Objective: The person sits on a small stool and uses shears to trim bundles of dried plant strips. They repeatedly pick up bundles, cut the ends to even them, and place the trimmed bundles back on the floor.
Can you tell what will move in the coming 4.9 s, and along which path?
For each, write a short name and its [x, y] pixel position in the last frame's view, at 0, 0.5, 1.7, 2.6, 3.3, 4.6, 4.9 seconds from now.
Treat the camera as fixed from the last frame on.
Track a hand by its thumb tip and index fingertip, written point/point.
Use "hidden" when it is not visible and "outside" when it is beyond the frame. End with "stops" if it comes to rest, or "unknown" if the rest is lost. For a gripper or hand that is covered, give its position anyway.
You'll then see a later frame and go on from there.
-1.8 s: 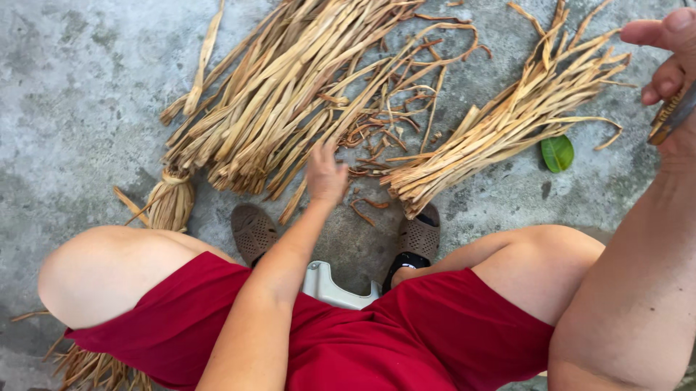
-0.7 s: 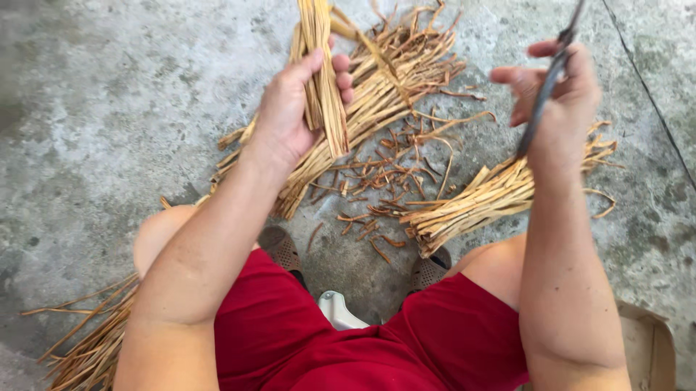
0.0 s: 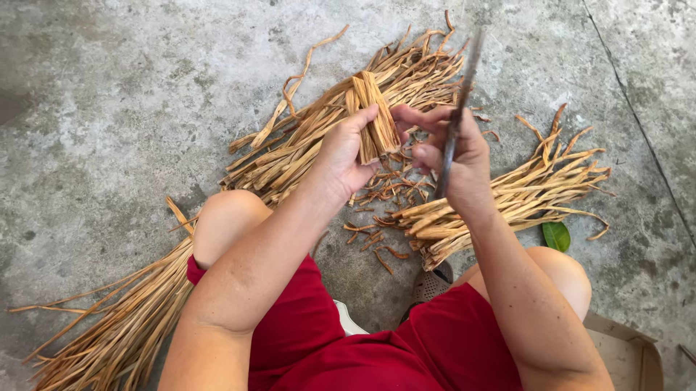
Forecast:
large metal shears: [459, 114] [388, 159] [382, 299] [435, 160] [430, 171] [460, 145] [421, 160]
thin bunch of dried plant strips: [372, 117] [379, 115] [304, 149] [378, 146] [371, 143] [314, 147] [307, 140]
left hand: [371, 108]/[394, 109] [378, 111]/[398, 117] [291, 62]/[312, 56] [391, 154]/[397, 142] [375, 145]/[397, 155] [311, 132]/[352, 147] [303, 126]/[347, 144]
right hand: [411, 156]/[426, 125] [375, 178]/[393, 138] [400, 317]/[375, 295] [420, 191]/[437, 146] [408, 202]/[431, 156] [458, 152]/[443, 139] [420, 176]/[404, 157]

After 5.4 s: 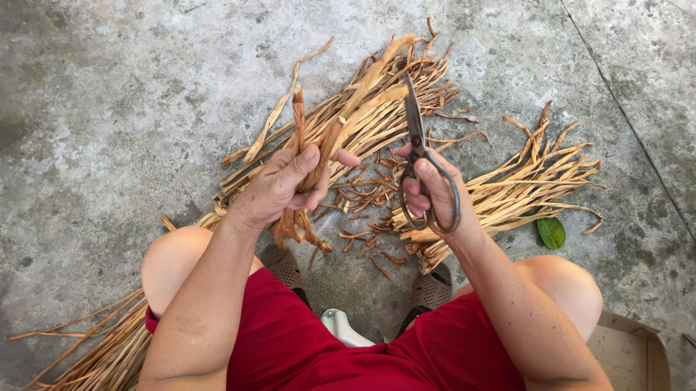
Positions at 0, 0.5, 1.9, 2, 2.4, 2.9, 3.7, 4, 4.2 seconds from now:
large metal shears: [420, 155] [374, 199] outside outside outside [649, 204] [615, 136] [617, 128] [607, 112]
thin bunch of dried plant strips: [313, 163] [344, 142] [480, 210] [476, 211] [491, 210] hidden hidden hidden hidden
left hand: [311, 144]/[354, 159] [332, 112]/[376, 111] [466, 237]/[457, 208] [459, 238]/[451, 209] [464, 258]/[449, 214] [314, 184]/[294, 149] [314, 191]/[294, 142] [306, 184]/[278, 143] [293, 172]/[286, 160]
right hand: [421, 163]/[404, 153] [339, 213]/[347, 166] outside outside outside [695, 196]/[674, 186] [599, 129]/[609, 113] [600, 129]/[610, 110] [588, 116]/[598, 98]

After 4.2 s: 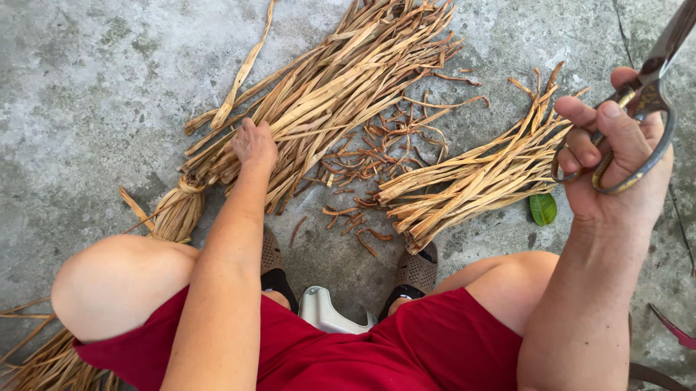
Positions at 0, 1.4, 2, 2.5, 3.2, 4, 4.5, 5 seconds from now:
large metal shears: [633, 103] [410, 131] [379, 147] [494, 94] [507, 120] [513, 99] [429, 143] [399, 147]
bunch of long dried plant strips: [310, 109] [341, 102] [352, 124] [392, 143] [341, 164] [334, 152] [300, 128] [296, 130]
left hand: [271, 139]/[263, 124] [345, 96]/[357, 98] [355, 100]/[377, 112] [373, 166]/[351, 105] [361, 152]/[371, 165] [356, 162]/[358, 166] [329, 128]/[325, 115] [318, 137]/[310, 104]
right hand: [610, 107]/[626, 84] [359, 180]/[391, 113] [346, 180]/[388, 113] [423, 146]/[450, 89] [413, 147]/[481, 100] [453, 119]/[489, 79] [390, 183]/[408, 127] [375, 186]/[395, 139]

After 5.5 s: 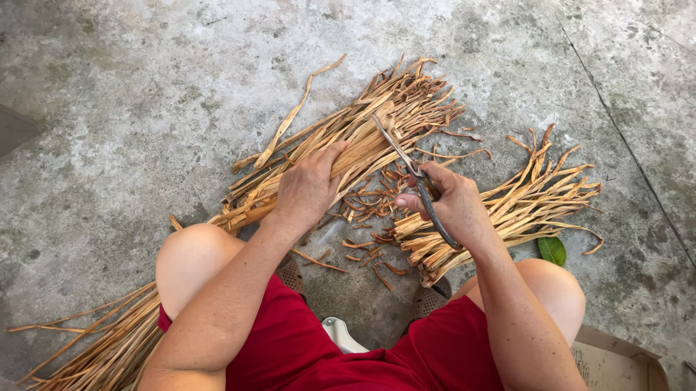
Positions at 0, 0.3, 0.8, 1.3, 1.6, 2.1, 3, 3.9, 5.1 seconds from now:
large metal shears: [418, 176] [429, 176] [437, 139] [529, 135] [482, 165] [437, 200] [445, 207] [431, 195] [391, 201]
bunch of long dried plant strips: [326, 165] [327, 166] [394, 171] [436, 166] [364, 152] [309, 140] [313, 147] [353, 175] [284, 175]
left hand: [346, 173]/[344, 145] [349, 167]/[341, 144] [399, 201]/[388, 176] [394, 173]/[435, 201] [337, 106]/[344, 100] [263, 61]/[277, 60] [342, 143]/[345, 139] [377, 192]/[374, 191] [275, 172]/[323, 182]
right hand: [395, 201]/[415, 186] [406, 191]/[415, 187] [388, 179]/[409, 142] [456, 153]/[485, 126] [410, 193]/[422, 167] [397, 229]/[394, 218] [421, 219]/[437, 173] [407, 215]/[421, 190] [400, 198]/[373, 199]

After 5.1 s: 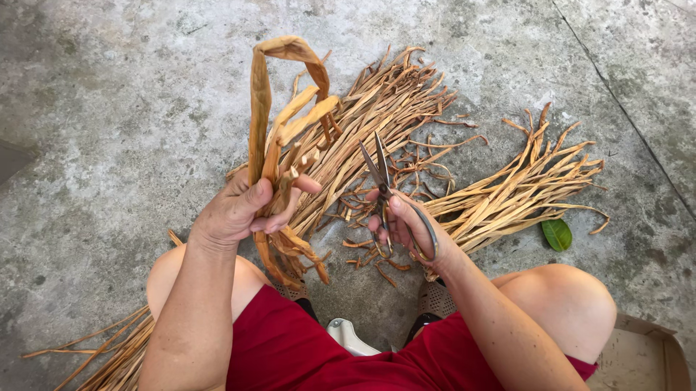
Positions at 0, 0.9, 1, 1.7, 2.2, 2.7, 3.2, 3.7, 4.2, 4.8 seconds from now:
large metal shears: [387, 198] [394, 199] [373, 217] [392, 193] [381, 191] [377, 191] [591, 168] outside outside [656, 250]
bunch of long dried plant strips: [272, 185] [252, 185] [252, 186] [284, 191] [288, 174] [357, 175] [517, 182] [502, 199] stops
left hand: [261, 183]/[313, 187] [233, 192]/[294, 195] [231, 192]/[293, 195] [273, 210]/[323, 219] [275, 124]/[319, 127] [343, 145]/[349, 127] [457, 240]/[453, 197] [458, 243]/[465, 205] [446, 263]/[445, 217] [353, 207]/[339, 179]
right hand: [395, 194]/[369, 197] [402, 191]/[378, 197] [382, 213]/[354, 220] [413, 182]/[379, 193] [360, 225]/[365, 189] [351, 207]/[361, 180] [552, 144]/[579, 132] outside outside outside/[689, 230]

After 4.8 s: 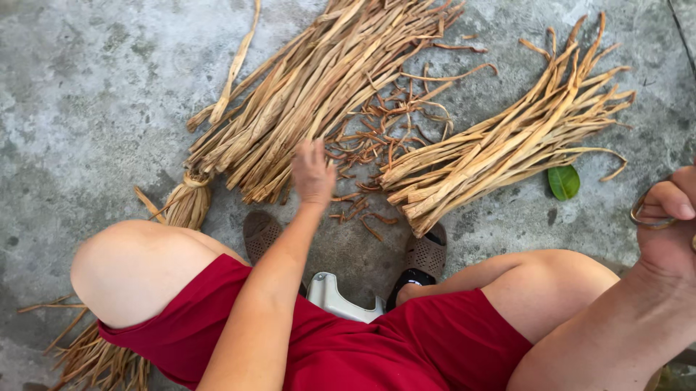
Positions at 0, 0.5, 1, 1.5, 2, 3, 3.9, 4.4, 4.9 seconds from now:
large metal shears: [666, 215] [651, 169] [640, 128] [631, 92] [532, 95] [530, 98] [490, 150] [482, 108] [518, 95]
bunch of brownish dried plant strips: hidden hidden [315, 115] [249, 59] [290, 91] [400, 132] [327, 164] [334, 167] [308, 140]
left hand: [337, 156]/[319, 126] [304, 169]/[282, 150] [303, 154]/[293, 144] [266, 83]/[263, 68] [299, 57]/[313, 63] [361, 146]/[343, 77] [338, 188]/[345, 189] [344, 181]/[341, 208] [324, 148]/[328, 156]
right hand: outside outside/[685, 134] [686, 115]/[651, 106] [646, 95]/[618, 85] [468, 127]/[510, 93] [451, 148]/[485, 89] [456, 154]/[477, 87] [414, 148]/[468, 80] [461, 131]/[504, 63]

